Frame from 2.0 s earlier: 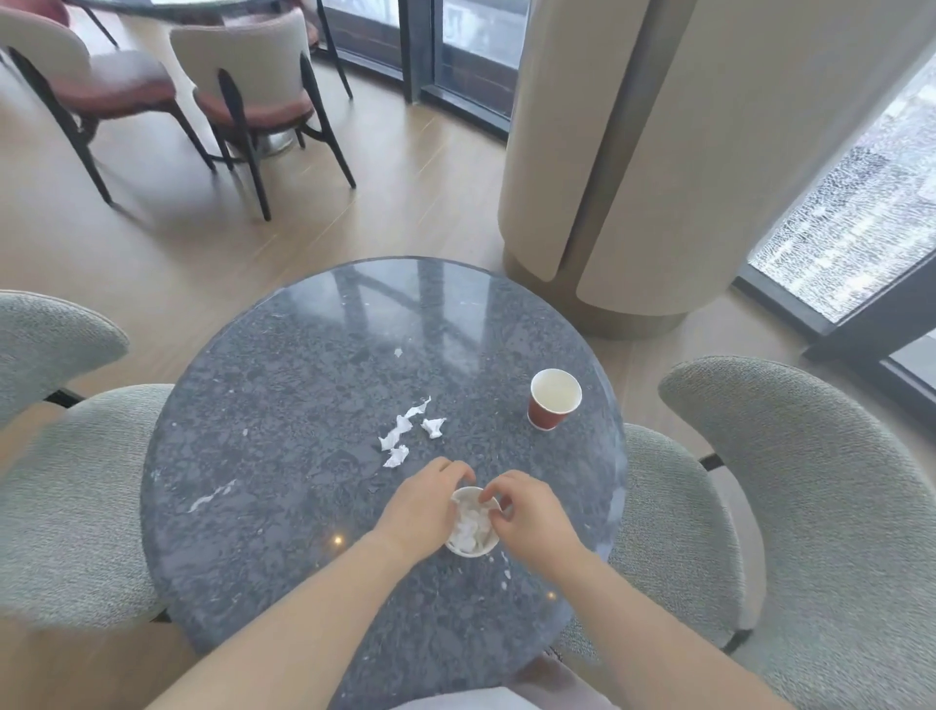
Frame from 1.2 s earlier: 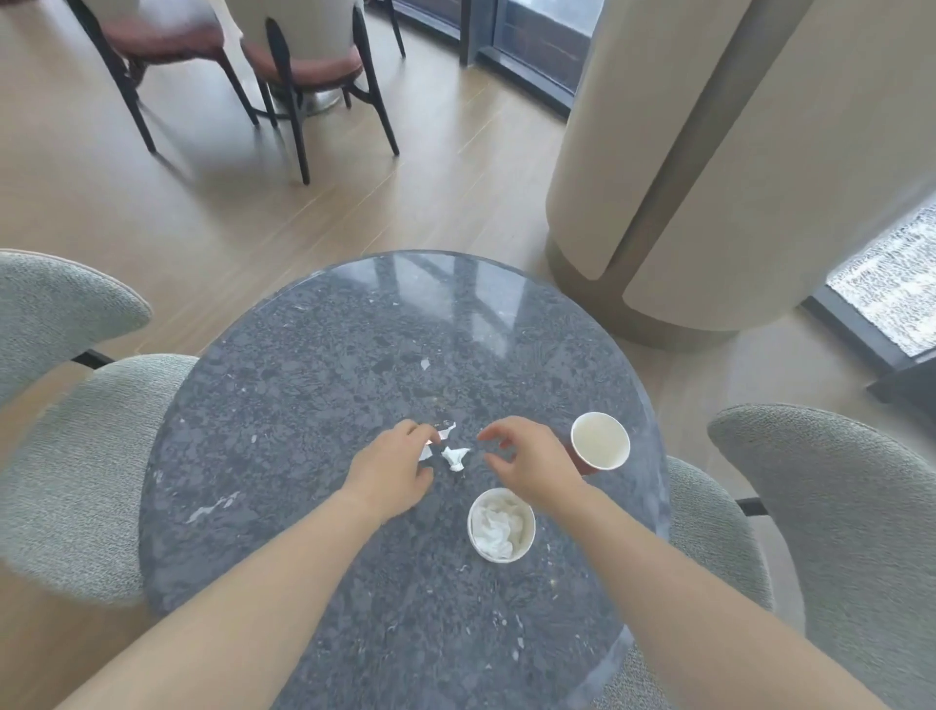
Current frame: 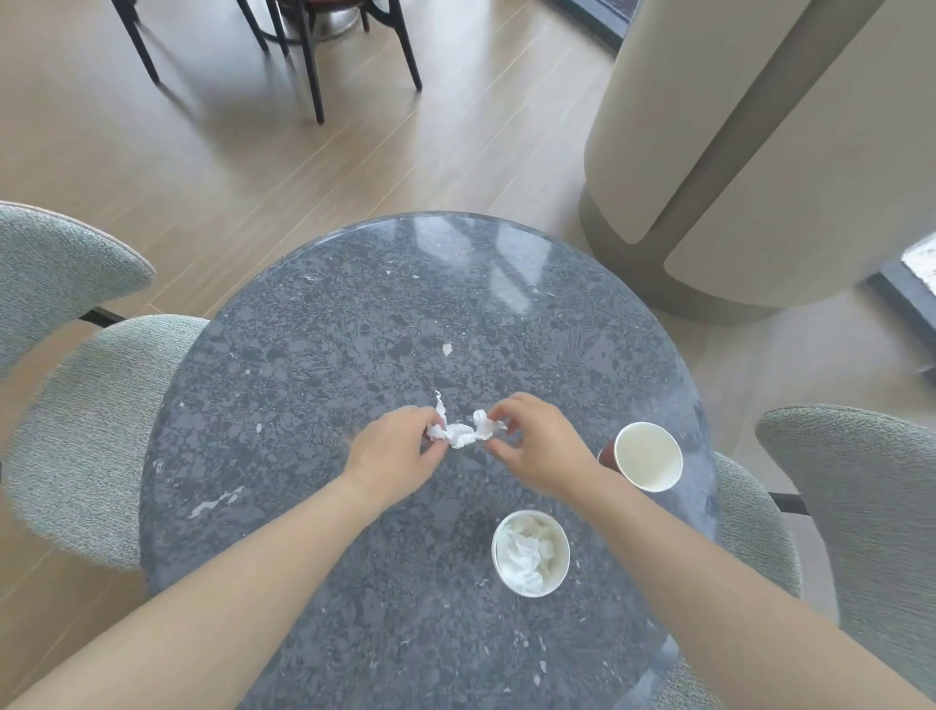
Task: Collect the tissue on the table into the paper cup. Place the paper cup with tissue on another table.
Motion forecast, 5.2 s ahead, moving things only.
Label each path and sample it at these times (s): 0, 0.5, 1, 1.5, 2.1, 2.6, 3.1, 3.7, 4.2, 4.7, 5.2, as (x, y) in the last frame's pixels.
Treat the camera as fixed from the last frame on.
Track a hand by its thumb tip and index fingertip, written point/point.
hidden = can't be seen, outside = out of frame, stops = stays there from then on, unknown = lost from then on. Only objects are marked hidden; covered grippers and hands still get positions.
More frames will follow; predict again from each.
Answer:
red paper cup full of tissue: (529, 553) (529, 553) (529, 553) (529, 553) (529, 553) (529, 553) (529, 553) (530, 550) (540, 552) outside outside
red paper cup: (643, 458) (643, 458) (643, 458) (600, 428) (555, 426) (555, 426) (555, 426) (556, 430) (610, 514) outside hidden
long twisted tissue: (446, 422) (446, 422) (446, 422) (446, 422) (516, 400) (556, 441) hidden hidden hidden hidden hidden
small crumpled tissue: (440, 433) (528, 448) (653, 455) hidden hidden hidden hidden hidden hidden hidden hidden
small crumpled tissue: (486, 426) (548, 447) (627, 551) (627, 551) (627, 551) (621, 544) (612, 435) hidden hidden hidden hidden
left hand: (443, 432)/(442, 430) (524, 448)/(532, 446) (636, 454)/(649, 419) (470, 439)/(479, 416) (504, 401)/(521, 399) (553, 447)/(580, 433) (513, 440)/(534, 424) (532, 527)/(530, 510) (521, 521)/(534, 511) (693, 683)/(725, 691) unknown
right hand: (484, 440)/(488, 422) (543, 453)/(537, 450) (665, 471)/(662, 435) (618, 451)/(605, 444) (589, 465)/(580, 438) (619, 549)/(604, 525) (596, 431)/(590, 418) (582, 468)/(568, 453) (629, 555)/(616, 536) outside unknown

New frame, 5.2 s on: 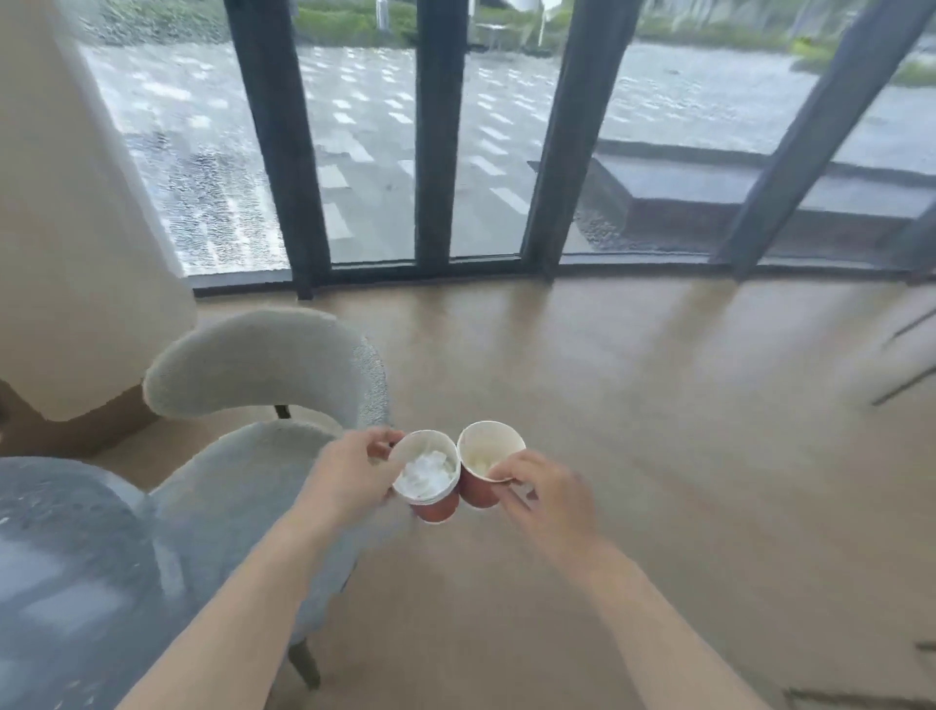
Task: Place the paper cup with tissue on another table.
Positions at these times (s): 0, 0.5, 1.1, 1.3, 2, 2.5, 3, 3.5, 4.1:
red paper cup full of tissue: (429, 476) (789, 594) outside outside hidden hidden hidden hidden hidden
red paper cup: (488, 461) (883, 645) outside outside hidden hidden hidden hidden hidden
left hand: (407, 454)/(417, 444) (775, 546)/(814, 543) outside outside unknown
right hand: (496, 489)/(488, 483) (875, 675)/(870, 663) outside outside unknown

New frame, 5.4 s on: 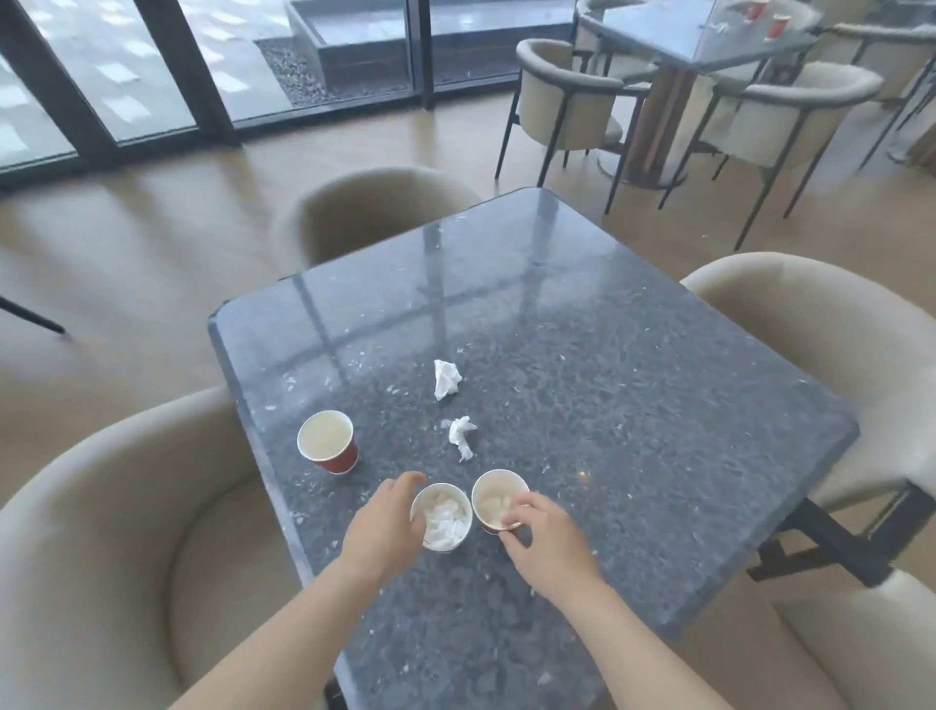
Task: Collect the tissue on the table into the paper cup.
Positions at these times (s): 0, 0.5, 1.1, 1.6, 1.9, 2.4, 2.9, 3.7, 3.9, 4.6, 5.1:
red paper cup full of tissue: (442, 518) (441, 519) (441, 519) (441, 519) (441, 519) (448, 525) (453, 519) (393, 480) stops
red paper cup: (499, 502) (503, 498) (503, 498) (503, 498) (503, 498) (503, 498) (502, 497) (460, 477) (457, 475) (487, 458) (522, 409)
empty red paper cup: (329, 442) (329, 442) (329, 442) (329, 442) (329, 442) (329, 442) (329, 442) (329, 442) (329, 442) (403, 397) (473, 431)
twisted white tissue: (462, 435) (462, 435) (468, 407) hidden hidden hidden hidden hidden hidden hidden hidden
crumpled white tissue: (446, 379) (446, 379) (446, 379) (464, 405) (502, 427) (509, 500) (508, 500) (464, 481) (461, 478) (488, 457) (526, 412)
left hand: (419, 510)/(423, 477) (427, 439)/(427, 417) (437, 467)/(418, 396) (436, 467)/(417, 396) (433, 455)/(419, 416) (474, 492)/(470, 468) (461, 549)/(462, 477) (418, 500)/(407, 433) (381, 444)/(372, 408) (411, 413)/(413, 372) (485, 461)/(478, 396)
right hand: (503, 527)/(501, 519) (481, 442)/(479, 438) (471, 408)/(464, 403) (469, 414)/(459, 409) (504, 438)/(493, 433) (511, 505)/(495, 479) (501, 520)/(497, 468) (451, 506)/(448, 472) (449, 501)/(444, 470) (482, 475)/(483, 428) (510, 430)/(519, 378)

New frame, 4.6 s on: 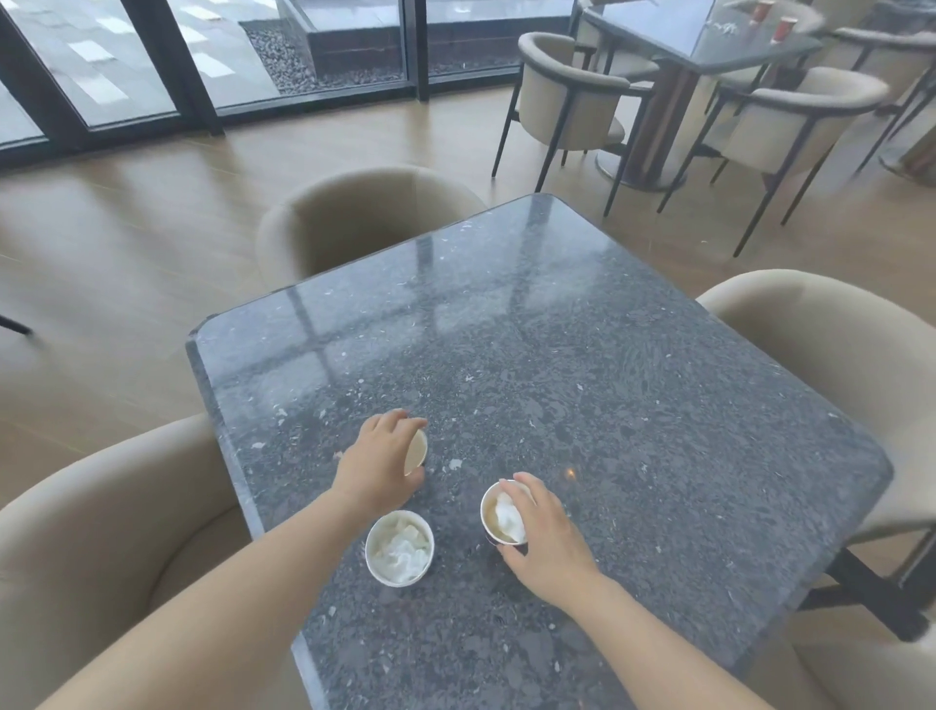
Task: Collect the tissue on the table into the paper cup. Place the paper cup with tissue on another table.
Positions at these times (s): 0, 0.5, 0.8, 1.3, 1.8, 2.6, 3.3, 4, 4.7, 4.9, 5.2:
red paper cup full of tissue: (399, 549) (399, 549) (399, 549) (413, 577) (417, 557) (548, 595) outside hidden hidden hidden hidden
red paper cup: (506, 512) (551, 465) (494, 462) (484, 508) (496, 509) (602, 504) outside hidden hidden hidden hidden
empty red paper cup: (414, 449) (500, 501) (486, 528) (486, 528) (497, 555) (653, 633) outside hidden hidden hidden hidden
crumpled white tissue: (509, 514) (558, 470) (499, 469) (488, 515) (490, 510) (608, 502) hidden hidden hidden hidden hidden
left hand: (421, 462)/(423, 414) (507, 522)/(497, 443) (448, 538)/(438, 460) (447, 537)/(429, 480) (429, 579)/(428, 489) (540, 567)/(520, 465) outside unknown
right hand: (502, 535)/(502, 479) (538, 491)/(549, 431) (483, 490)/(487, 429) (478, 547)/(470, 484) (502, 529)/(492, 521) (612, 543)/(601, 522) outside unknown

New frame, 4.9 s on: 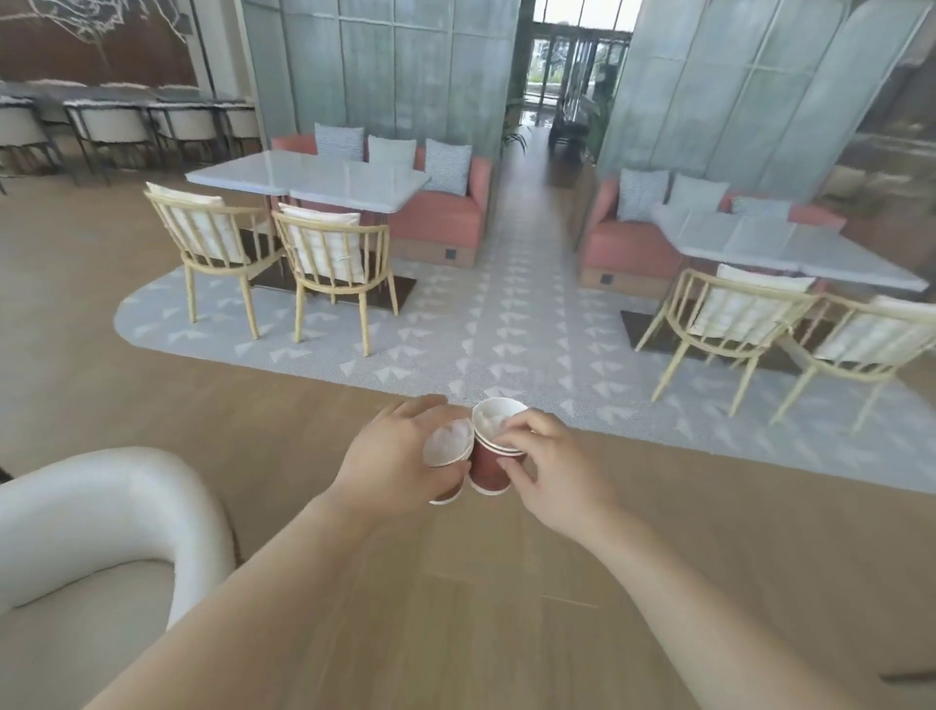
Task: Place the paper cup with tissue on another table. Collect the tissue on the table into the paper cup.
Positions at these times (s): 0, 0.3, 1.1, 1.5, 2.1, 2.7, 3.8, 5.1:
red paper cup full of tissue: (449, 455) (475, 403) (216, 278) (122, 246) outside outside outside outside
red paper cup: (499, 430) (517, 386) (245, 267) (148, 236) (3, 198) outside outside outside
empty red paper cup: (491, 468) (509, 419) (247, 293) (156, 257) (18, 216) outside outside outside
left hand: (464, 466)/(476, 415) (484, 420)/(495, 379) (237, 299)/(220, 273) (148, 264)/(110, 243) (1, 217)/outside outside outside outside
right hand: (504, 459)/(488, 444) (523, 418)/(509, 408) (256, 291)/(247, 287) (166, 257)/(155, 254) (24, 217)/(9, 216) outside outside outside

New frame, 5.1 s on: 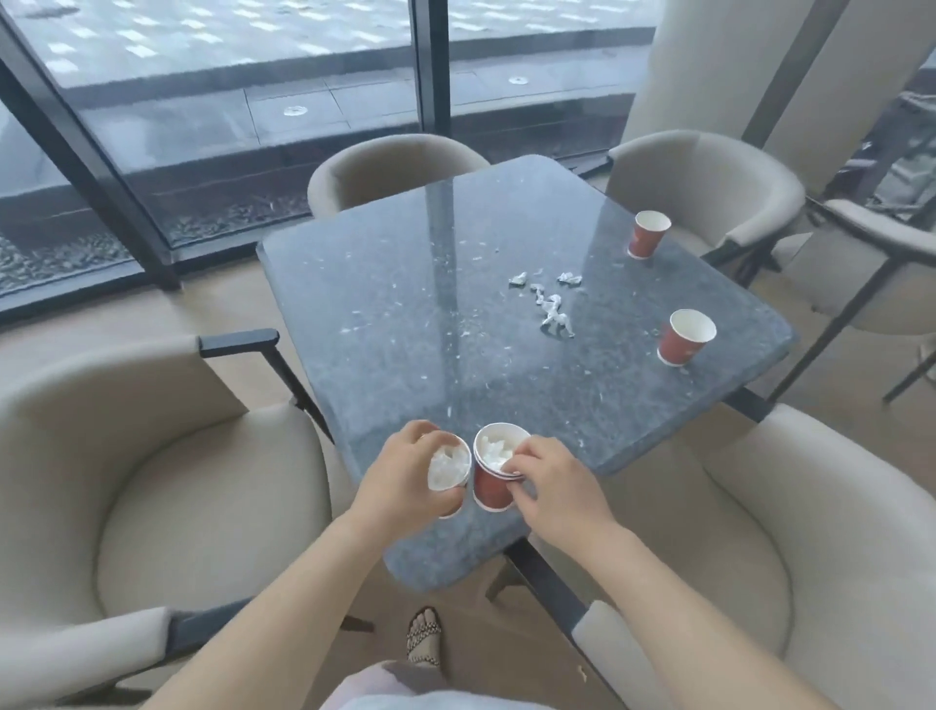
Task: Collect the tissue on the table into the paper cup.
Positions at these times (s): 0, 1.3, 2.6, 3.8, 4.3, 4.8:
red paper cup full of tissue: (448, 470) (437, 410) hidden hidden hidden hidden
red paper cup: (500, 454) (490, 406) hidden hidden hidden hidden
empty red paper cup: (494, 489) (492, 431) hidden hidden hidden hidden
crumpled white tissue: (497, 452) (492, 405) hidden hidden hidden hidden
tiny tissue scrap: (582, 673) (582, 673) hidden (579, 666) (522, 663) hidden
left hand: (464, 487)/(461, 443) (487, 529)/(480, 486) outside (523, 704)/(522, 679) (493, 692)/(489, 666) outside/(434, 700)
right hand: (513, 483)/(504, 474) (531, 531)/(519, 503) outside (573, 677)/(576, 669) (519, 670)/(518, 671) outside

